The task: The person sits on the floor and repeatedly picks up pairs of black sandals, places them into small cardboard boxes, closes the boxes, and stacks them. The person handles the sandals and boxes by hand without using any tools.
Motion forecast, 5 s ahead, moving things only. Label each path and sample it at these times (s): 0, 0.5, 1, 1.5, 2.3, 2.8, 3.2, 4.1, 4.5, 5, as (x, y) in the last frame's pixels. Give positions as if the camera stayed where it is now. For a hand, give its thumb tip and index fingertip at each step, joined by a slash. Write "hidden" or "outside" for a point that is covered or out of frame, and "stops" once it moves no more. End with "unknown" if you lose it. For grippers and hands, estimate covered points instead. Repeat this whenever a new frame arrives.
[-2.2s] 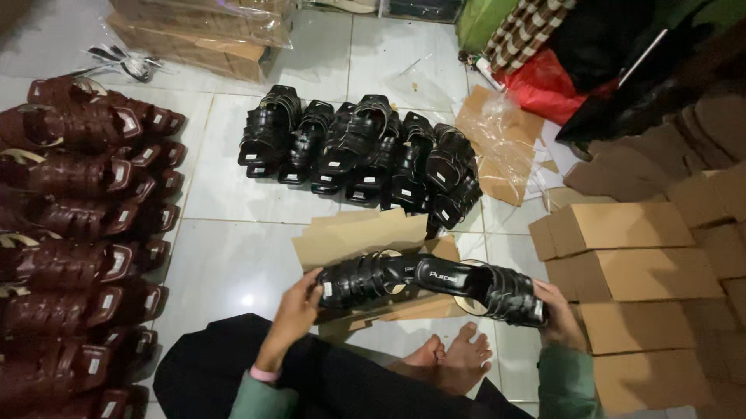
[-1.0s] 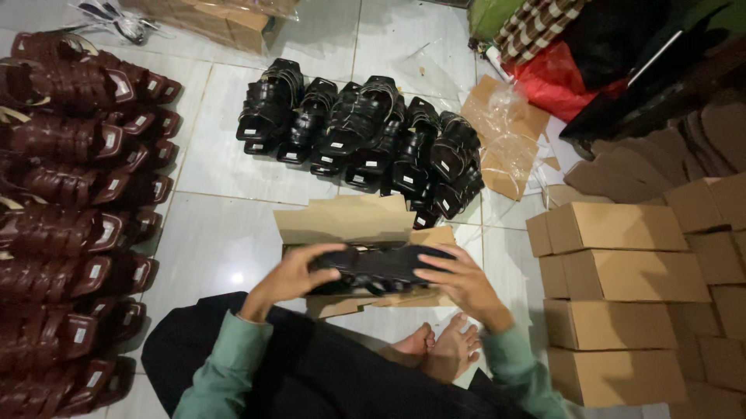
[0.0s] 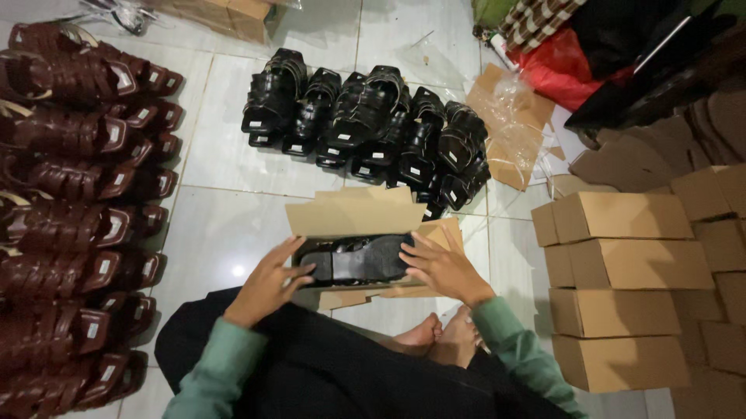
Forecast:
black strappy sandal: (356, 260) (371, 260) (370, 258) (356, 258) hidden hidden hidden hidden hidden hidden
small cardboard box: (357, 242) (373, 245) (369, 249) (358, 249) (374, 255) (374, 264) (391, 264) (660, 343) (644, 315) (644, 315)
small cardboard box: hidden hidden hidden hidden (451, 249) (451, 249) (451, 249) (451, 249) (451, 249) (380, 262)
left hand: (304, 282)/(312, 264) (320, 281)/(326, 265) (329, 283)/(324, 264) (329, 279)/(322, 253) (346, 285)/(346, 264) (341, 295)/(356, 280) (362, 295)/(357, 245) (359, 294)/(390, 277) (358, 296)/(369, 286) (337, 286)/(316, 243)
right hand: (410, 274)/(404, 256) (426, 283)/(421, 250) (412, 283)/(412, 244) (383, 258)/(388, 223) (391, 290)/(373, 267) (408, 293)/(384, 278) (400, 309)/(396, 285) (682, 367)/(671, 353) (656, 343)/(681, 348) (418, 287)/(432, 280)

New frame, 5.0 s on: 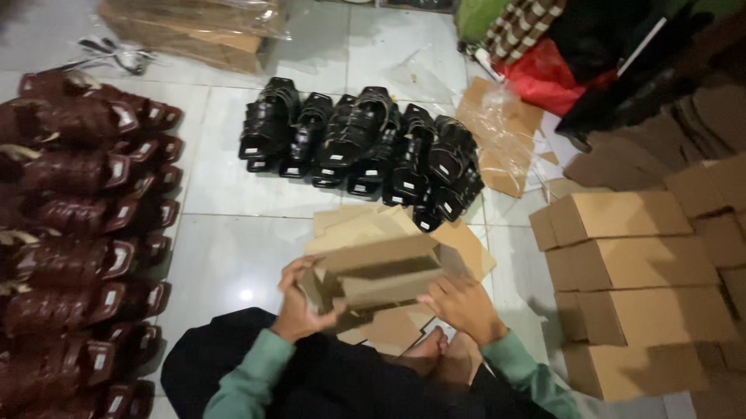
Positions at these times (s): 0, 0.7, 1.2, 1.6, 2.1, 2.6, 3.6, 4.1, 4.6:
small cardboard box: (379, 279) (375, 271) (380, 272) (389, 272) (352, 259) (363, 254) stops
black strappy sandal: (263, 130) (263, 130) (263, 130) (263, 130) (263, 130) (264, 129) (417, 279) (461, 284) (438, 300)
black strappy sandal: (279, 97) (279, 97) (279, 97) (279, 97) (279, 97) (272, 95) (337, 248) (361, 272) (359, 284)
left hand: (340, 306)/(317, 265) (349, 277)/(354, 272) (354, 276)/(346, 259) (361, 272)/(351, 264) (296, 228)/(306, 227) (237, 134)/(249, 137) (290, 289)/(301, 261) (322, 274)/(314, 243) (344, 293)/(346, 251)
right hand: (420, 302)/(434, 293) (425, 271)/(425, 258) (428, 265)/(423, 263) (419, 263)/(434, 236) (411, 292)/(406, 276) (403, 294)/(408, 268) (457, 272)/(446, 258) (516, 280)/(501, 270) (478, 311)/(470, 293)

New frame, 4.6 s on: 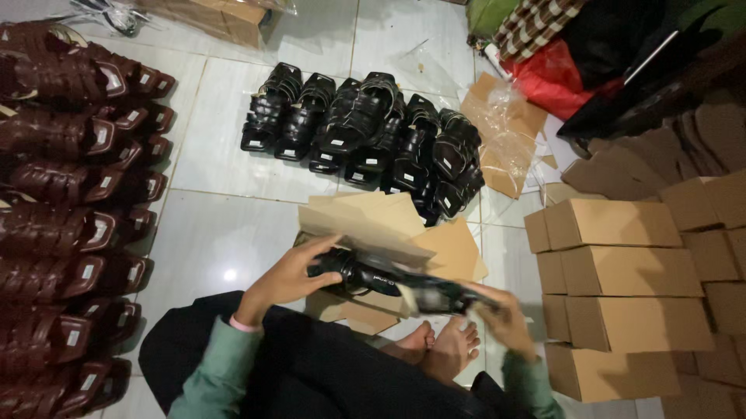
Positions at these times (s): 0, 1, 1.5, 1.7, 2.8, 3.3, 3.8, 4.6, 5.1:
small cardboard box: (364, 250) (364, 250) (388, 246) (387, 249) (371, 255) (363, 255) (380, 261) (386, 262) (469, 273)
black strappy sandal: (431, 291) (353, 269) (382, 260) (382, 260) (382, 260) (382, 260) hidden hidden hidden
left hand: (336, 279)/(341, 236) (311, 259)/(310, 236) (335, 265)/(340, 250) (323, 277)/(336, 256) (341, 281)/(335, 249) (336, 273)/(300, 230) (351, 295)/(365, 277) (349, 295)/(364, 277) (433, 311)/(425, 260)
right hand: (470, 304)/(463, 285) (392, 292)/(389, 263) (450, 272)/(449, 245) (449, 289)/(447, 250) (388, 248)/(405, 206) (367, 258)/(350, 233) (399, 293)/(382, 268) (407, 296)/(398, 277) (466, 316)/(489, 294)

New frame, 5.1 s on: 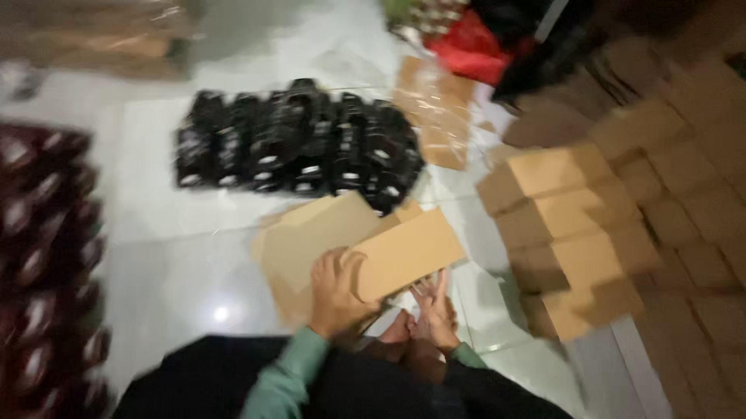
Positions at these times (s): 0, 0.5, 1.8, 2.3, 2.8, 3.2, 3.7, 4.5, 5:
small cardboard box: (406, 254) (702, 356) (580, 290) stops
small cardboard box: (402, 214) (402, 214) (329, 270) (324, 269) (330, 268) (320, 273) (293, 249) stops
black strappy sandal: (196, 157) (196, 157) (196, 157) (196, 157) (196, 157) (196, 157) (196, 157) (157, 142) (273, 187)
black strappy sandal: (207, 113) (207, 113) (207, 113) (207, 113) (207, 113) (207, 113) (207, 113) (158, 95) (191, 74)
left hand: (384, 299)/(363, 252) (362, 324)/(383, 302) (297, 295)/(301, 276) (288, 286)/(296, 278) (305, 278)/(288, 275) (245, 262)/(245, 250) (206, 222)/(229, 221) (153, 165)/(152, 160) (301, 249)/(296, 237)
right hand: (423, 292)/(442, 266) (695, 372)/(680, 354) (356, 260)/(355, 250) (365, 281)/(358, 259) (370, 254)/(376, 225) (372, 257)/(379, 237) (354, 281)/(344, 262) (373, 275)/(371, 267) (370, 261)/(357, 217)

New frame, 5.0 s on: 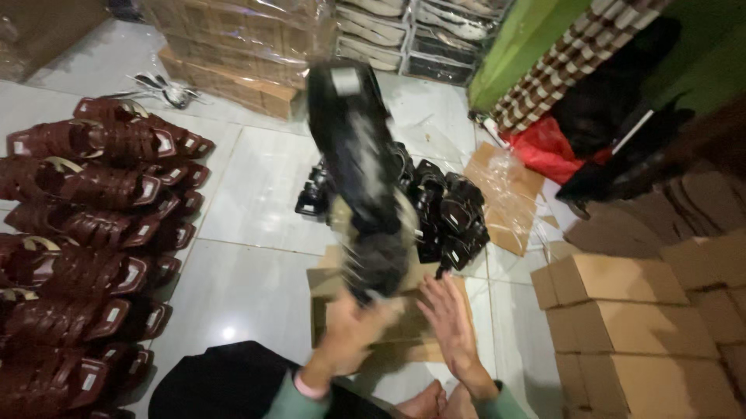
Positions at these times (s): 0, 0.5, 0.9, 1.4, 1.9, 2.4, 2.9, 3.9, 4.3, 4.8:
small cardboard box: (367, 308) (367, 308) (367, 308) (367, 308) (367, 308) (367, 308) (384, 311) (379, 316) (373, 313) (379, 318)
black strappy sandal: (375, 239) (431, 377) (471, 351) (414, 348) (387, 317) (384, 322) (385, 323) (380, 325) (373, 326) hidden
black strappy sandal: (352, 134) (365, 361) (371, 325) (379, 315) hidden hidden hidden hidden hidden hidden
left hand: (389, 303)/(386, 289) (325, 331)/(343, 317) (335, 320)/(341, 300) (366, 340)/(378, 315) (339, 328)/(350, 316) (338, 334)/(350, 309) (331, 344)/(339, 332) (339, 349)/(345, 329) (340, 345)/(342, 321) (339, 338)/(311, 296)
right hand: (453, 338)/(446, 290) (464, 355)/(443, 347) (524, 334)/(511, 343) (467, 359)/(456, 340) (426, 351)/(412, 344) (419, 338)/(415, 320) (435, 356)/(426, 322) (417, 342)/(414, 323) (375, 303)/(387, 258) (379, 349)/(357, 323)

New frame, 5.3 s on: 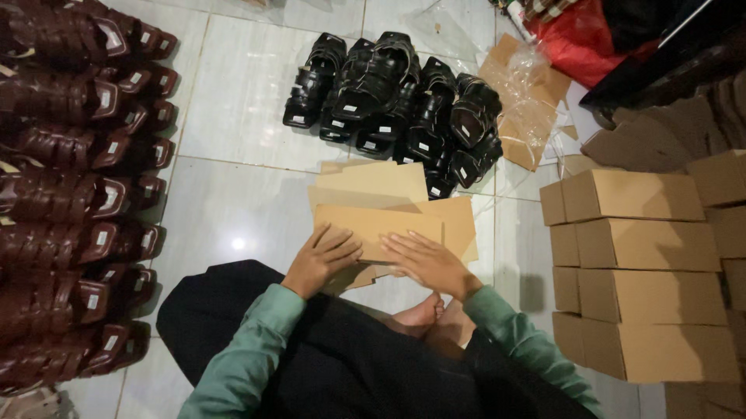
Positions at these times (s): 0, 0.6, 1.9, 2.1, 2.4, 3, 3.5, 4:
small cardboard box: (379, 234) (376, 239) (671, 178) stops
small cardboard box: (456, 221) (456, 221) (456, 221) (428, 230) (395, 232) (397, 237) (391, 240) (400, 236)
left hand: (345, 267)/(360, 252) (354, 266)/(360, 237) (366, 272)/(385, 259) (369, 283)/(376, 270) (340, 260)/(324, 230) (358, 242)/(365, 234) (359, 240)/(365, 230) (375, 237)/(362, 228)
right hand: (398, 272)/(383, 247) (397, 278)/(394, 258) (504, 246)/(514, 237) (425, 295)/(423, 280) (435, 267)/(450, 259) (437, 238)/(439, 235) (426, 249)/(426, 239) (429, 235)/(450, 209)

